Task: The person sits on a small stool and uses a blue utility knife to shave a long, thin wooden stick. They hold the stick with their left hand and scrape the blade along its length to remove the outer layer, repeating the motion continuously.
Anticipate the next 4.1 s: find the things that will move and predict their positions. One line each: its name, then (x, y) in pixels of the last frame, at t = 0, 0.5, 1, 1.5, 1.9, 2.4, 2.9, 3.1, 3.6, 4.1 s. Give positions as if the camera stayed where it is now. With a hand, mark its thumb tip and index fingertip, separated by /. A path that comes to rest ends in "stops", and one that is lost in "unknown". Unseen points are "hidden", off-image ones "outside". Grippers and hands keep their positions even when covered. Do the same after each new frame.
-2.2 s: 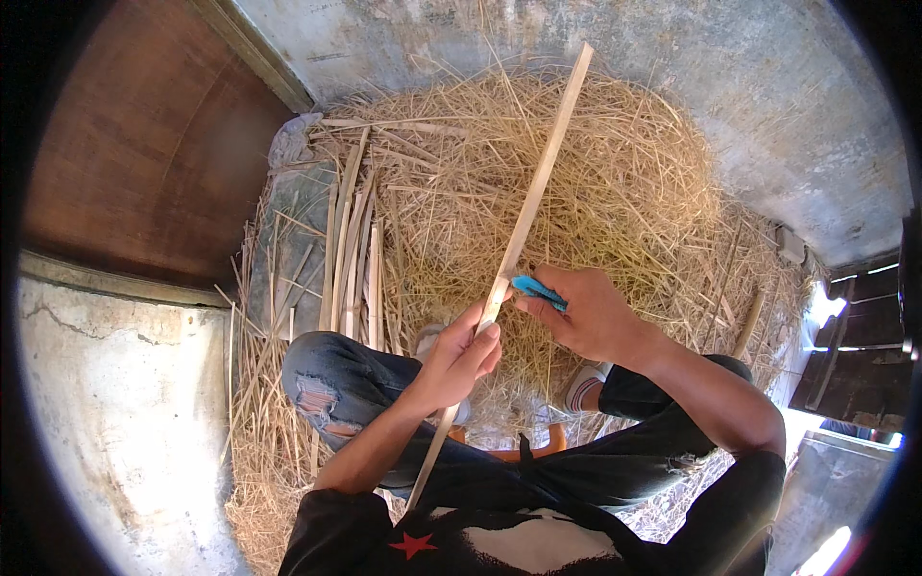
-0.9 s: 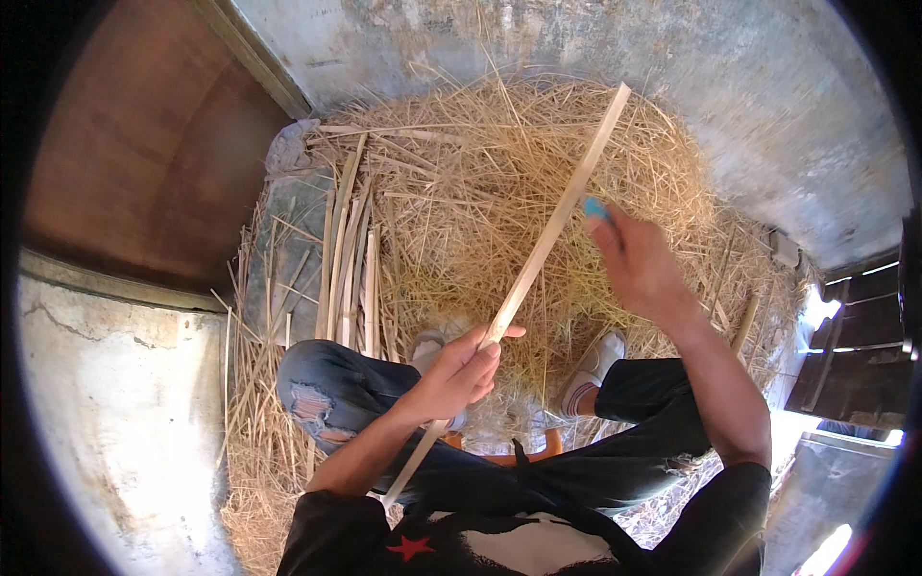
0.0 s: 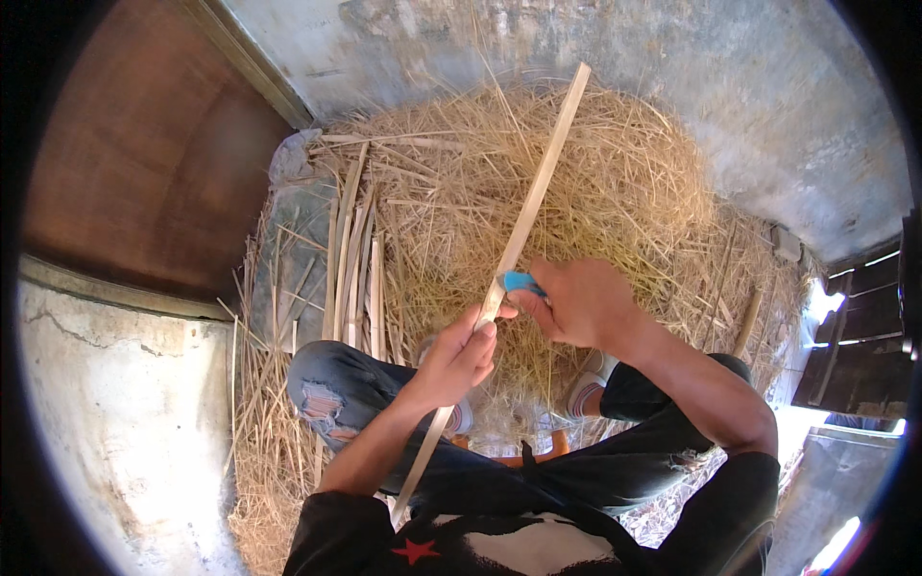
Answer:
long thin wooden stick: (494, 295) (518, 308) (529, 321) (505, 312) (512, 324) (502, 308) (539, 326) (531, 328) (523, 312) (507, 304)
blue utility knife: (530, 287) (581, 228) (647, 177) (565, 240) (618, 182) (554, 248) (723, 163) (707, 182) (599, 234) (550, 286)
left hand: (492, 328)/(513, 315) (503, 356)/(524, 340) (504, 369)/(523, 353) (493, 350)/(508, 339) (497, 365)/(511, 348) (489, 358)/(505, 340) (505, 383)/(525, 366) (502, 381)/(522, 364) (500, 368)/(519, 346) (492, 355)/(510, 337)
right hand: (520, 303)/(544, 289) (579, 241)/(593, 243) (631, 187)/(633, 200) (555, 266)/(572, 263) (611, 188)/(616, 205) (550, 264)/(559, 253) (714, 145)/(705, 165) (694, 147)/(682, 176) (555, 255)/(580, 245) (527, 300)/(552, 292)

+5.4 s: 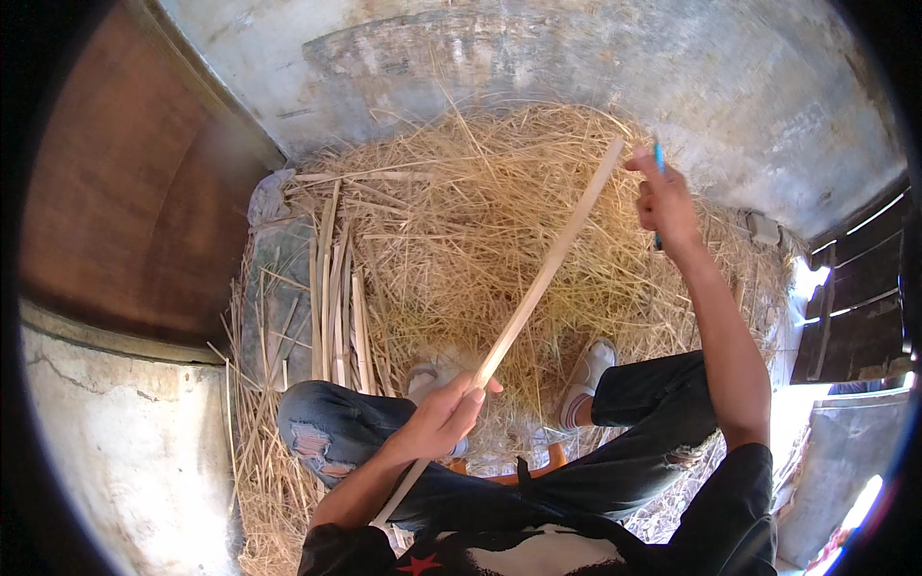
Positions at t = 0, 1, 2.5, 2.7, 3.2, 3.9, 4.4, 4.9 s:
long thin wooden stick: (509, 336) (489, 324) (473, 321) (472, 317) (475, 322) (476, 324) (481, 322) (474, 318)
blue utility knife: (658, 184) (548, 261) (507, 283) (515, 260) (506, 297) (493, 331) (517, 302) (508, 315)
left hand: (480, 395)/(494, 390) (474, 376)/(490, 364) (466, 366)/(477, 361) (465, 364)/(477, 360) (467, 369)/(478, 363) (469, 369)/(479, 367) (474, 369)/(480, 345) (470, 364)/(475, 334)
right hand: (639, 154)/(624, 181) (535, 264)/(541, 263) (498, 289)/(506, 289) (499, 282)/(509, 283) (496, 300)/(508, 301) (485, 338)/(495, 338) (485, 324)/(506, 316) (486, 328)/(493, 321)

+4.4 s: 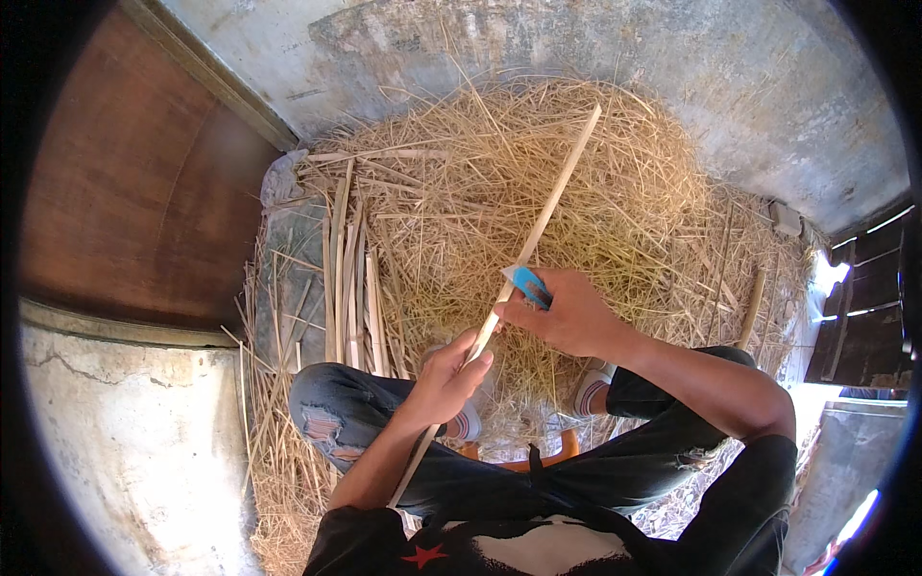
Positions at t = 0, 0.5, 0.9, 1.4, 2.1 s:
blue utility knife: (534, 289) (525, 302) (509, 338) (524, 363) (522, 365)
right hand: (500, 312)/(523, 303) (501, 316)/(509, 307) (492, 351)/(511, 346) (504, 371)/(510, 381) (495, 373)/(500, 382)

